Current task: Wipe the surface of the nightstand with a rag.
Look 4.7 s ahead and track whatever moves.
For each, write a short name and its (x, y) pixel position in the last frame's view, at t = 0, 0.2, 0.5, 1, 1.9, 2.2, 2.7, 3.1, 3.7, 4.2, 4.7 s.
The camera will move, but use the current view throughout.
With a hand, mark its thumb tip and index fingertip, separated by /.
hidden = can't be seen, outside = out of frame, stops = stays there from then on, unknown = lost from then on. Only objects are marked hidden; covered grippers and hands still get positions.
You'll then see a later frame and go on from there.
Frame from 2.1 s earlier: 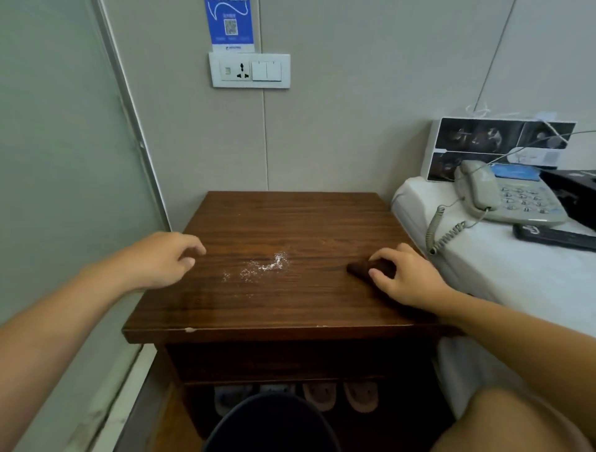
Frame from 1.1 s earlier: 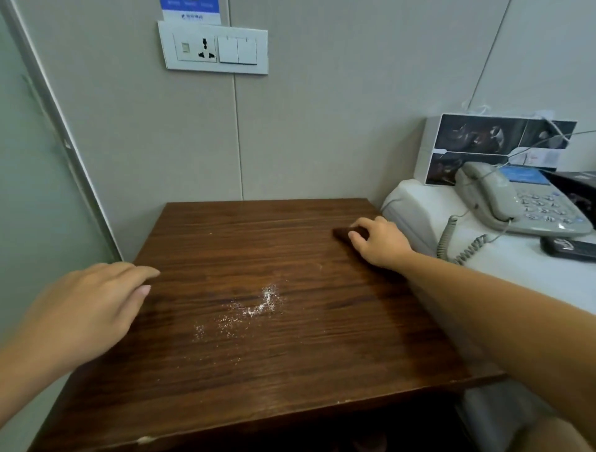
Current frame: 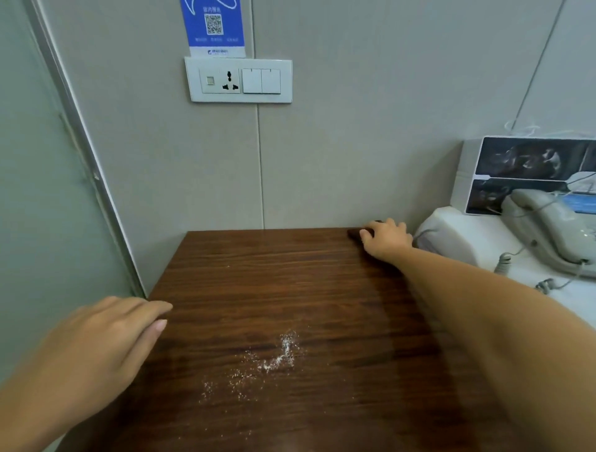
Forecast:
dark brown rag: (363, 233) (344, 254) (360, 337) (331, 232) (255, 241) (244, 273) (233, 279) (189, 238) (171, 284) outside (235, 327)
left hand: (157, 321)/(161, 316) (127, 343)/(161, 319) (149, 331)/(178, 313) (147, 328)/(169, 317) (126, 354)/(160, 329) (142, 356)/(171, 328) (148, 335)/(165, 328) (120, 355)/(114, 337) (35, 387)/(52, 389) (6, 420)/(42, 384) (125, 444)/(150, 362)
right hand: (363, 231)/(366, 230) (345, 252)/(339, 247) (356, 346)/(347, 331) (330, 229)/(331, 226) (251, 240)/(252, 236) (233, 276)/(234, 276) (230, 284)/(218, 276) (185, 244)/(184, 240) (163, 290)/(163, 282) outside (199, 331)/(187, 324)

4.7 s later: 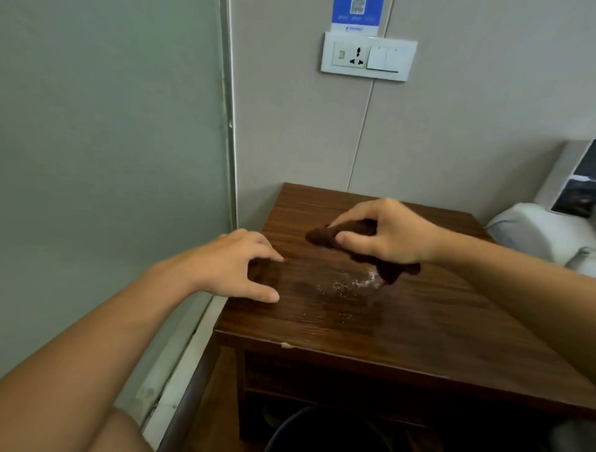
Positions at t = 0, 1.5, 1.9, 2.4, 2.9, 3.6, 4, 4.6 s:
dark brown rag: (363, 240) (382, 272) (403, 316) (346, 242) (355, 365) (311, 303) (442, 332) (311, 200)
left hand: (281, 296)/(282, 260) (278, 301)/(305, 257) (274, 301)/(302, 258) (277, 298)/(302, 255) (273, 299)/(297, 259) (249, 280)/(279, 252) (267, 250)/(302, 243) (224, 251)/(253, 249)
right hand: (339, 237)/(329, 233) (382, 273)/(367, 262) (398, 313)/(382, 302) (340, 241)/(331, 238) (349, 372)/(337, 362) (306, 307)/(296, 297) (409, 303)/(406, 317) (302, 214)/(321, 186)

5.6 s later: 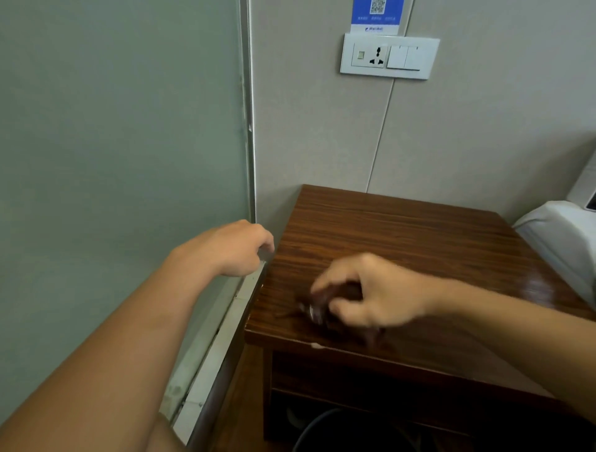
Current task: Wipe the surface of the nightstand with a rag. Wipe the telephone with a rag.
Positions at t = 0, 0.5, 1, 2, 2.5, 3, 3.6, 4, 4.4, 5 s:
dark brown rag: (337, 304) (408, 342) (572, 343) (507, 320) outside (487, 269) (511, 416) (538, 316) (528, 331) (538, 353)
left hand: (244, 250)/(275, 249) (301, 250)/(328, 253) (432, 341)/(444, 310) (417, 326)/(431, 301) (416, 328)/(430, 301) (415, 325)/(432, 297) (412, 328)/(426, 304) (409, 325)/(426, 301) (433, 319)/(444, 302) outside
right hand: (333, 302)/(313, 300) (401, 343)/(386, 331) (582, 359)/(559, 319) (506, 328)/(497, 299) (595, 317)/(586, 293) (482, 265)/(479, 255) (512, 430)/(498, 402) (532, 317)/(533, 289) (542, 342)/(524, 310) outside

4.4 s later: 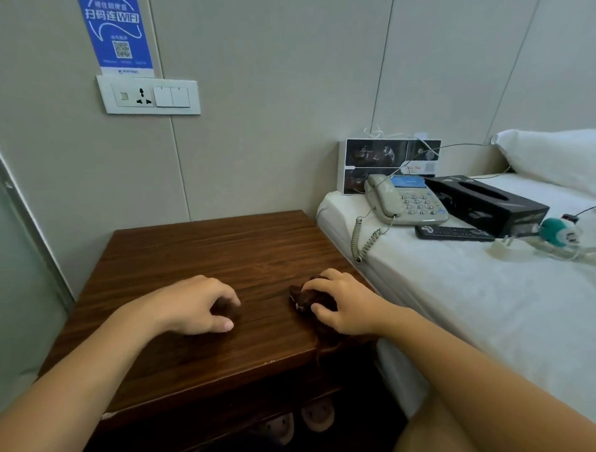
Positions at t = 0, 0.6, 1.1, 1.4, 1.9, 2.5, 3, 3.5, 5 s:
dark brown rag: (314, 300) (323, 314) (323, 314) (323, 314) (323, 314) (323, 314) (323, 314) (323, 314) (181, 253)
grey telephone base with keypad: (412, 202) (412, 202) (409, 203) (404, 197) (313, 175) (187, 285) (196, 297) (192, 297) (187, 300)
grey telephone handset: (385, 196) (385, 196) (385, 196) (377, 190) (275, 171) (146, 287) (156, 299) stops
left hand: (233, 325)/(245, 305) (392, 203)/(379, 186) (405, 207)/(374, 173) (387, 211)/(371, 170) (298, 192)/(273, 138) (167, 322)/(133, 249) (163, 330)/(142, 261) (163, 329)/(135, 254) (162, 336)/(130, 261)
right hand: (311, 308)/(300, 288) (427, 194)/(433, 185) (433, 162)/(431, 171) (433, 153)/(430, 160) (352, 116)/(329, 142) (198, 293)/(199, 241) (228, 238)/(226, 247) (221, 207)/(227, 218) (150, 253)/(135, 240)

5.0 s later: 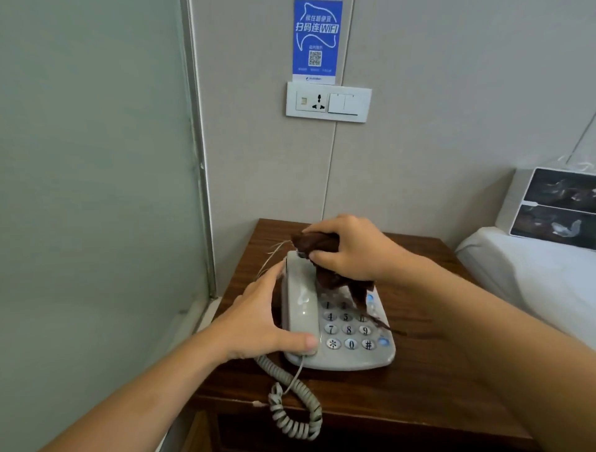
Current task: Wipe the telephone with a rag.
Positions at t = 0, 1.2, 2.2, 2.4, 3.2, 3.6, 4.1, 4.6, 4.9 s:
dark brown rag: (333, 261) (311, 273) (338, 334) (320, 312) (421, 313) (417, 301) (391, 298) (386, 292) (372, 291)
grey telephone base with keypad: (342, 315) (342, 318) (331, 303) (334, 312) stops
grey telephone handset: (302, 303) (300, 305) (300, 302) (298, 303) (304, 303) (293, 278) (311, 274) (312, 278) (303, 274)
left hand: (318, 347)/(292, 257) (314, 344)/(289, 278) (293, 364)/(289, 270) (289, 362)/(289, 271) (337, 290)/(287, 268) (295, 261)/(286, 259) (313, 293)/(313, 233) (303, 308)/(323, 253) (297, 303)/(313, 248)
right hand: (315, 256)/(302, 238) (300, 275)/(281, 266) (327, 339)/(303, 332) (309, 316)/(283, 306) (395, 287)/(381, 281) (398, 271)/(395, 262) (376, 272)/(371, 262) (373, 269)/(365, 259) (360, 272)/(349, 258)

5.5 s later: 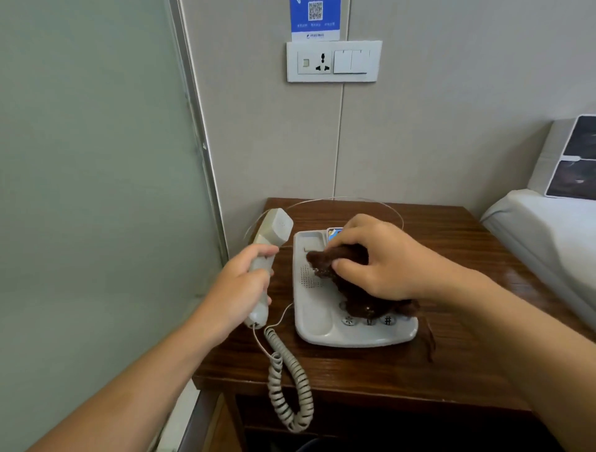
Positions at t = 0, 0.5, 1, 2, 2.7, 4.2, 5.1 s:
dark brown rag: (356, 278) (339, 298) (356, 320) (340, 271) (347, 293) (394, 280) (372, 270)
grey telephone handset: (264, 266) (269, 269) (274, 269) (266, 258) (260, 261) (295, 257) (300, 251)
left hand: (264, 280)/(282, 249) (274, 283)/(287, 251) (275, 284)/(293, 254) (274, 276)/(289, 241) (264, 281)/(280, 246) (327, 272)/(308, 225) (329, 274)/(312, 228)
right hand: (334, 263)/(322, 256) (329, 301)/(307, 292) (327, 304)/(313, 308) (326, 274)/(305, 266) (318, 286)/(306, 288) (388, 286)/(366, 269) (359, 259)/(346, 245)

